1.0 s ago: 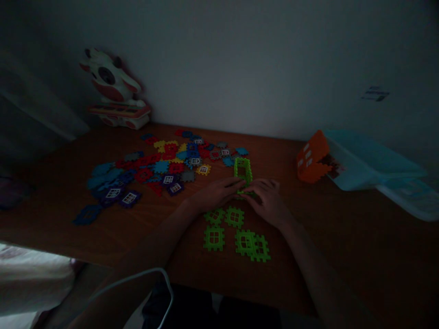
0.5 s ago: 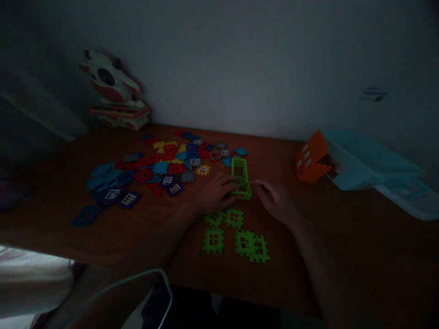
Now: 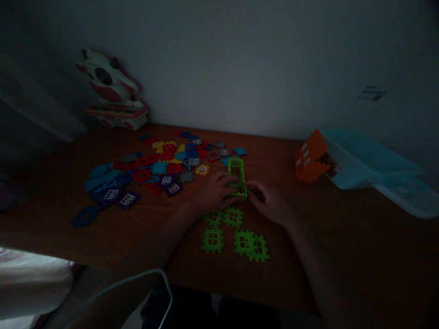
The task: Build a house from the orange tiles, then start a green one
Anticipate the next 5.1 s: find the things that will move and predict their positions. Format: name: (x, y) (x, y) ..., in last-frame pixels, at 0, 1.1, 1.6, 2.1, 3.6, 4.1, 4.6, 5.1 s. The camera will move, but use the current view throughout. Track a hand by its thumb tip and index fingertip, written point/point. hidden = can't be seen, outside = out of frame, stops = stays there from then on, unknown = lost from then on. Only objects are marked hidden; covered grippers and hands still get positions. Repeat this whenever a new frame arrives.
green tile house frame: (237, 178) (236, 178) (236, 177) (239, 177) (242, 184) (243, 187) stops
left hand: (241, 200)/(238, 194) (241, 199)/(240, 195) (241, 200)/(241, 191) (233, 184)/(235, 181) (233, 192)/(225, 167) (234, 190)/(239, 176) (234, 190)/(241, 178) (230, 184)/(235, 169)
right hand: (250, 194)/(243, 186) (247, 195)/(243, 187) (246, 192)/(243, 187) (253, 185)/(251, 182) (259, 194)/(261, 169) (239, 198)/(248, 167) (236, 199)/(240, 174) (237, 197)/(249, 166)

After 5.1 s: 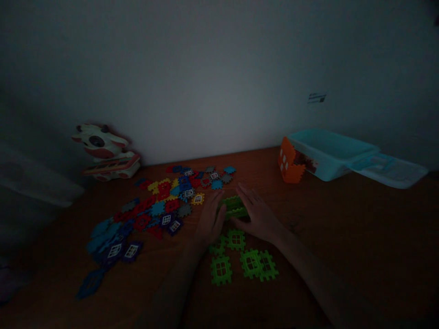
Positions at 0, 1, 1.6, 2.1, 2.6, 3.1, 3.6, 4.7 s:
green tile house frame: (234, 207) (231, 197) (224, 199) (228, 198) (231, 198) (230, 198) (232, 199) (237, 198)
left hand: (223, 208)/(225, 191) (218, 200)/(213, 190) (222, 199)/(221, 194) (224, 202)/(225, 197) (222, 200)/(224, 199) (223, 200)/(224, 198) (223, 200)/(225, 203) (224, 198)/(226, 202)
right hand: (234, 217)/(235, 186) (244, 197)/(244, 190) (243, 194)/(237, 195) (242, 195)/(238, 198) (243, 195)/(238, 199) (243, 196)/(237, 200) (244, 194)/(236, 197) (249, 191)/(239, 188)

